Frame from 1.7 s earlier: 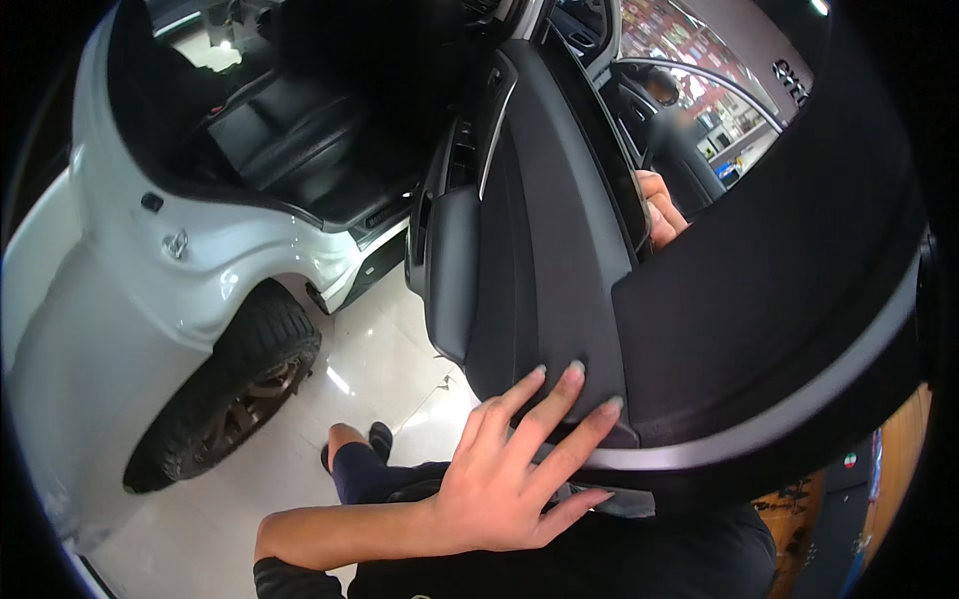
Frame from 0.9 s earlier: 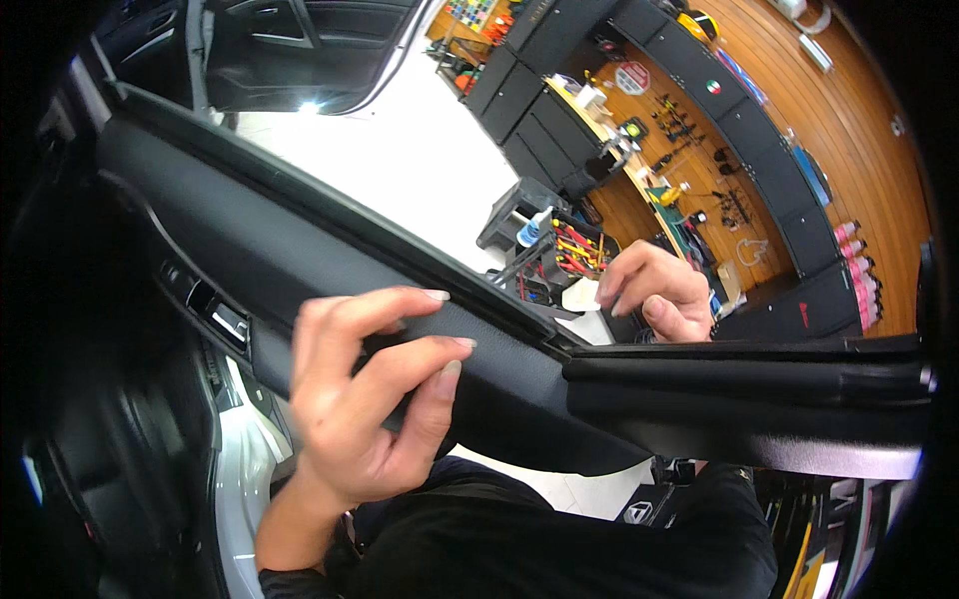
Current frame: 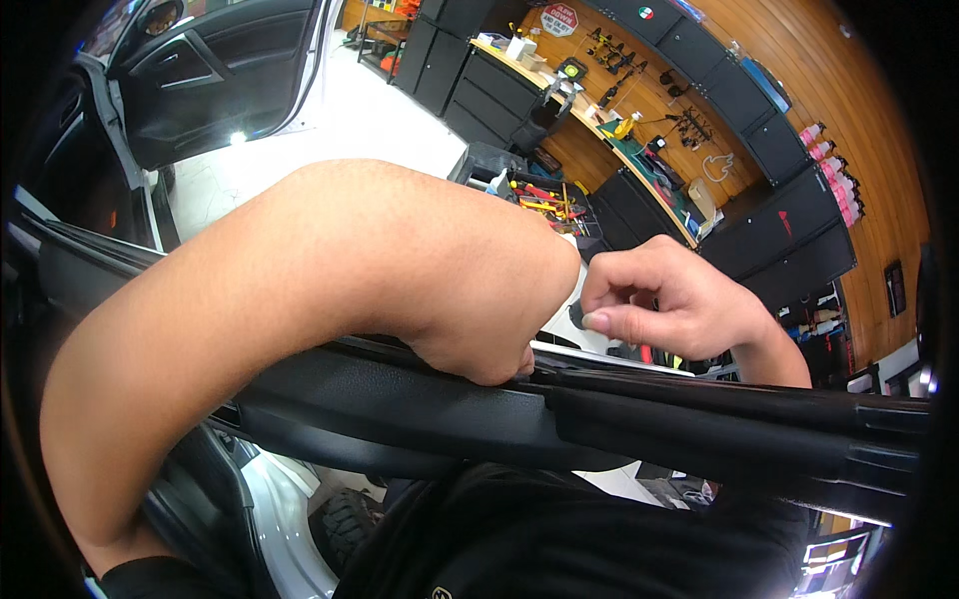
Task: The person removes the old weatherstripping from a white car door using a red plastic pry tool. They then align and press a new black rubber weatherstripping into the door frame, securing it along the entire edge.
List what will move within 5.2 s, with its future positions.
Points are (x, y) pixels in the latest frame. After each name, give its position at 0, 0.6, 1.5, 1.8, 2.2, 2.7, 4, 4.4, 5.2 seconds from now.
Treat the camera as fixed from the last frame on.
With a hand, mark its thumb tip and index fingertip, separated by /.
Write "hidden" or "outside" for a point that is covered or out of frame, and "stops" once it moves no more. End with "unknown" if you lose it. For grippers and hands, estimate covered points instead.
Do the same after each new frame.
white rear car door: (322, 397) (196, 337) (347, 388) (478, 386) (478, 386) (478, 386) (360, 275) (353, 363) (416, 338)
left hand: (496, 341)/(475, 336) (538, 343)/(475, 298) (332, 232)/(297, 249) (286, 549)/(269, 484) (661, 521)/(655, 500) (710, 440)/(692, 441) (691, 402)/(697, 424) (668, 500)/(666, 503) (667, 389)/(668, 428)
right hand: (599, 324)/(610, 323) (720, 273)/(692, 276) (783, 339)/(795, 292) (823, 432)/(845, 391) (816, 450)/(825, 437) (772, 350)/(752, 339) (570, 229)/(568, 232) (540, 200)/(535, 196) (603, 284)/(584, 321)

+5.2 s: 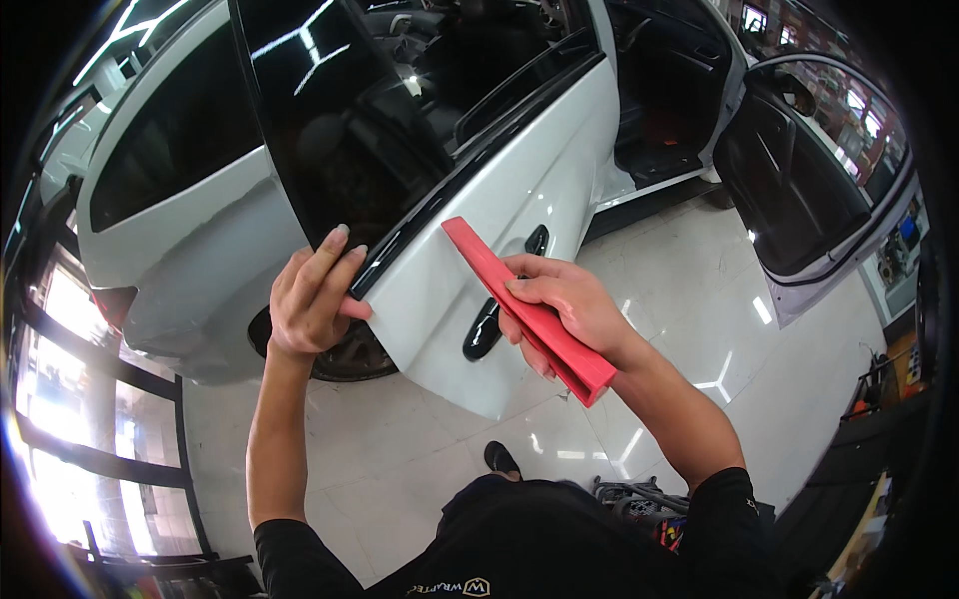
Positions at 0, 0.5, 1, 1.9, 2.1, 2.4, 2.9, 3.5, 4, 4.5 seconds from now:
white rear car door: (517, 187) (503, 192) (495, 191) stops
red plastic pry tool: (524, 307) (478, 295) (472, 290) (499, 265) (493, 267) stops
black rubber weatherstrip: (472, 169) (472, 169) (472, 169) (458, 178) (461, 176) (458, 183) (453, 185) (456, 180) (453, 179) (461, 173)
left hand: (377, 304)/(355, 248) (376, 306)/(364, 283) (361, 296)/(343, 254) (370, 270)/(318, 258) (370, 270)/(324, 260) (381, 272)/(323, 250) (345, 296)/(302, 255) (336, 296)/(299, 265) (361, 295)/(321, 304) (347, 293)/(316, 296)
right hand: (520, 283)/(493, 281) (472, 272)/(451, 262) (470, 270)/(444, 257) (449, 233)/(451, 260) (447, 238)/(451, 263) (446, 237)/(448, 263) (446, 235)/(448, 261) stops

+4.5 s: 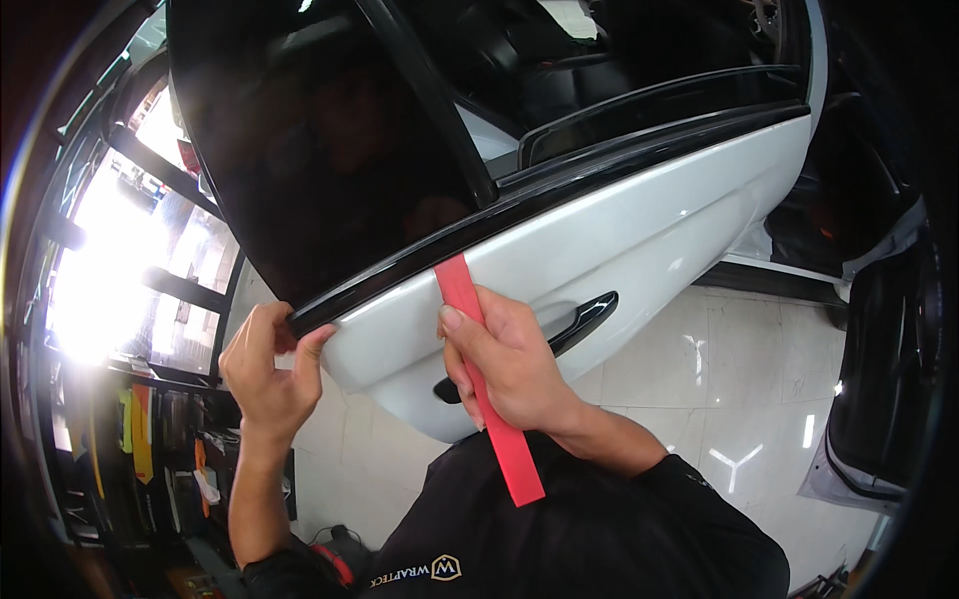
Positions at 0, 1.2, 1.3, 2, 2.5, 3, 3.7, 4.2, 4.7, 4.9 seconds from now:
white rear car door: (592, 237) (592, 237) (592, 237) (571, 211) (584, 247) (581, 260) stops
red plastic pry tool: (485, 383) (479, 370) (478, 371) (575, 374) (598, 346) (742, 216) (757, 188) (775, 188) (781, 178) (782, 179)
black rubber weatherstrip: (547, 201) (535, 193) (533, 195) (548, 152) (554, 191) (672, 128) (697, 128) (652, 139) (684, 128) (668, 134)
left hand: (328, 321)/(291, 317) (320, 308)/(293, 307) (322, 306)/(293, 307) (271, 255)/(259, 240) (327, 320)/(315, 284) (267, 311)/(249, 290) (501, 222)/(453, 231) (604, 158)/(549, 165) (693, 144)/(632, 147) (682, 130)/(644, 141)
right hand: (450, 306)/(444, 337) (444, 297)/(440, 327) (446, 295)/(441, 326) (582, 305)/(558, 309) (603, 293)/(598, 291) (755, 160)/(739, 156) (751, 133)/(733, 135) (763, 131)/(745, 130) (765, 133)/(743, 133) (772, 131)/(747, 129)

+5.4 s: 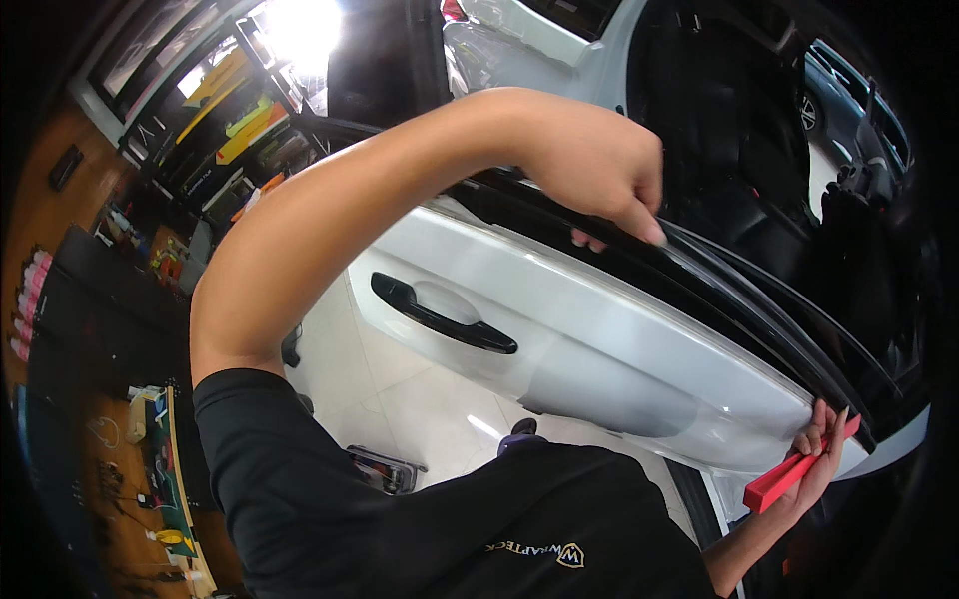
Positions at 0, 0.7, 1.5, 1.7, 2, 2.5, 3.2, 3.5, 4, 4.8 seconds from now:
red plastic pry tool: (799, 466) (816, 468) (809, 474) (806, 473) (804, 475) (804, 474) (796, 474) (791, 477) (788, 447) (807, 443)
black rubber weatherstrip: (659, 255) (612, 216) (614, 231) (606, 239) (606, 241) (600, 239) (588, 243) (597, 259) (791, 344) (802, 346)
left hand: (655, 249)/(605, 233) (401, 219)/(395, 195) (418, 203)/(413, 194) (414, 194)/(410, 189) (416, 195)/(411, 191) (418, 201)/(408, 179) (405, 207)/(410, 183) (395, 251)/(410, 245) (611, 242)/(650, 200) (583, 235)/(594, 187)
right hand: (844, 419)/(831, 407) (853, 427)/(847, 416) (849, 437)/(848, 421) (847, 433)/(846, 417) (845, 435)/(843, 419) (844, 434)/(841, 417) (838, 431)/(835, 415) (834, 436)/(833, 419) (828, 404)/(814, 398) (844, 400)/(824, 401)

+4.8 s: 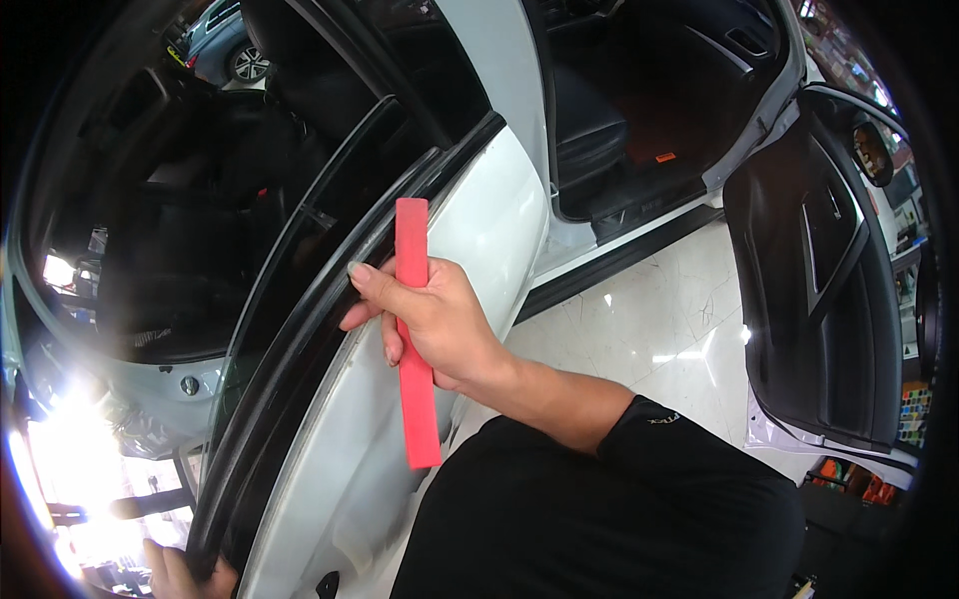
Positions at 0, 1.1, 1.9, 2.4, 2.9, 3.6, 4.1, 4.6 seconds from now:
red plastic pry tool: (415, 337) (425, 330) (419, 341) (459, 291) (552, 242) (537, 229) (563, 205) (555, 212)
black rubber weatherstrip: (307, 322) (344, 344) (357, 337) (366, 331) (362, 312) (368, 310) (378, 305) (366, 313)
left hand: (229, 555)/(197, 540) (281, 539)/(239, 517) (280, 537)/(253, 532) (265, 537)/(241, 532) (270, 540)/(229, 519) (273, 534)/(242, 523) (295, 523)/(273, 525) (271, 526)/(250, 525)
right hand: (361, 267)/(367, 296) (372, 276)/(388, 301) (374, 274)/(389, 302) (412, 237)/(415, 275) (519, 172)/(502, 192) (506, 158)/(503, 190) (509, 151)/(520, 182) (507, 154)/(516, 183)

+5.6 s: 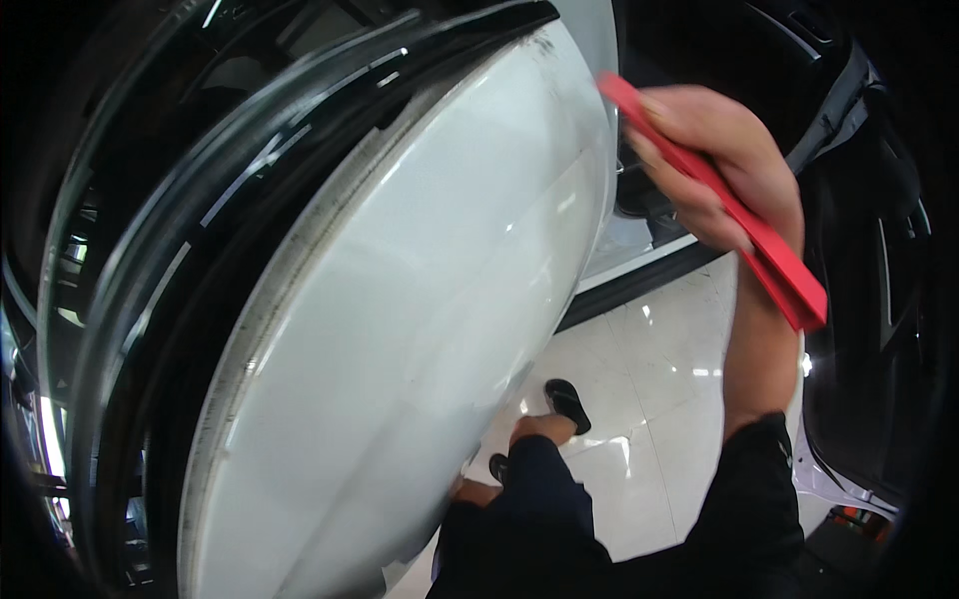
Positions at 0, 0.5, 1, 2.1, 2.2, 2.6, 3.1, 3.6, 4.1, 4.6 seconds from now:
red plastic pry tool: (719, 202) (636, 353) (612, 347) outside outside outside outside outside outside outside
black rubber weatherstrip: hidden hidden hidden (214, 481) (214, 481) (214, 481) (214, 481) (236, 513) (217, 501) (216, 520)
right hand: (668, 101)/(660, 164) (632, 310)/(613, 317) (616, 325)/(593, 321) (443, 591)/(421, 571) outside outside outside outside outside outside

